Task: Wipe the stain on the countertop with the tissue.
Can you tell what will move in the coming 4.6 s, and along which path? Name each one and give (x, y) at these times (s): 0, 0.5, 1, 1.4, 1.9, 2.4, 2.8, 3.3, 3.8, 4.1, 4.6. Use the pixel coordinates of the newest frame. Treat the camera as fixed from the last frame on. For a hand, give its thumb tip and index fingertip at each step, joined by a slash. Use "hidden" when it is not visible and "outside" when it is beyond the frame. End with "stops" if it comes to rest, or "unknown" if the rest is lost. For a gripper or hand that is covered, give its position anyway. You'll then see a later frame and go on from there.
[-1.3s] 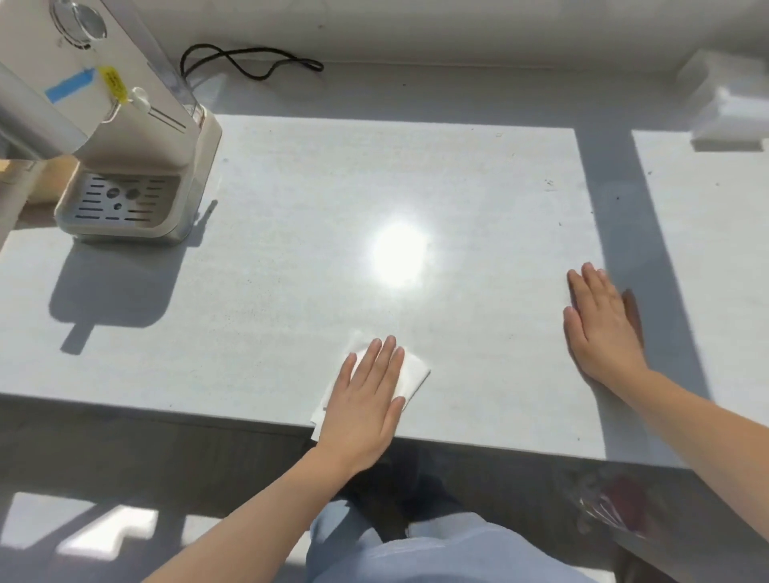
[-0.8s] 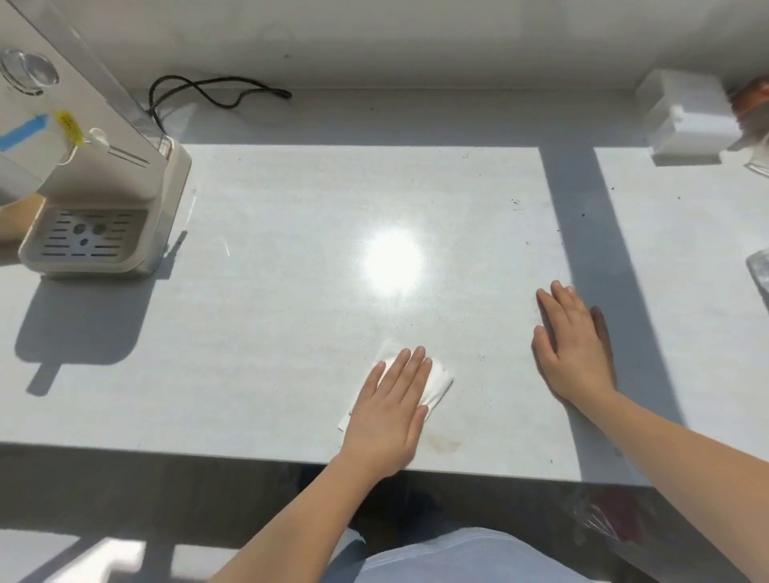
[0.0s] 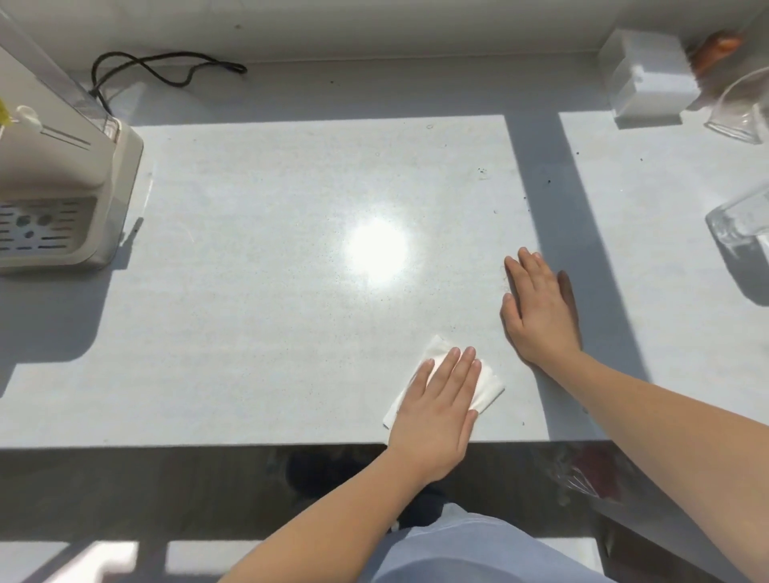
white paper tissue: (445, 388) (337, 375) (211, 363) (439, 411) (445, 349) (240, 257) (268, 360) (500, 403) (290, 276) (156, 334) (302, 237)
left hand: (469, 407)/(466, 362) (360, 379)/(359, 340) (236, 361)/(224, 326) (463, 433)/(463, 385) (467, 360)/(468, 318) (259, 254)/(249, 225) (289, 364)/(285, 325) (530, 422)/(523, 375) (310, 274)/(298, 243) (178, 330)/(152, 309) (321, 229)/(302, 201)

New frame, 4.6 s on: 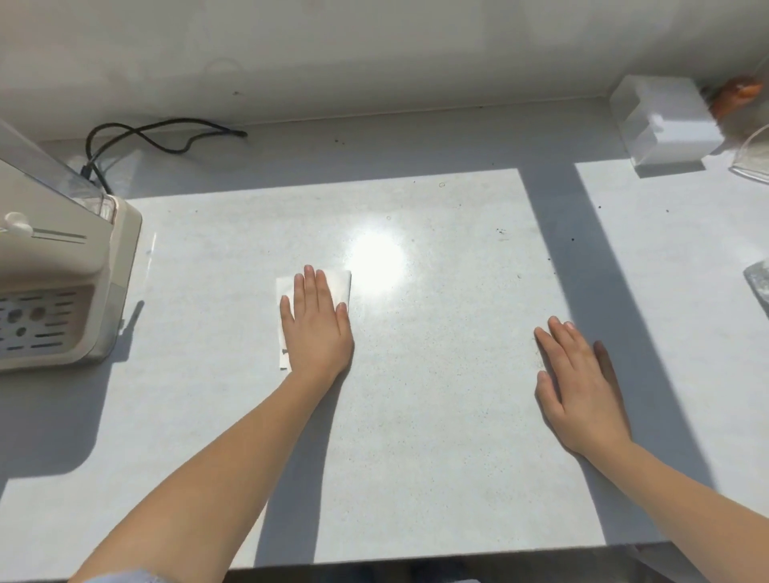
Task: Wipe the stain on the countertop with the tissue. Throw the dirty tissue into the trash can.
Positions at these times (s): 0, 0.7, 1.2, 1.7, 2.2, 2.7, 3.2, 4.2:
white paper tissue: (315, 313) (471, 450) (445, 543) outside outside outside outside hidden
left hand: (334, 304)/(312, 274) (503, 477)/(496, 426) (471, 545)/(478, 491) (289, 540)/(352, 567) outside outside outside (334, 569)/(312, 541)
right hand: (546, 372)/(540, 333) (556, 371)/(542, 331) (532, 381)/(516, 365) outside/(341, 576) outside outside outside (382, 577)/(386, 557)

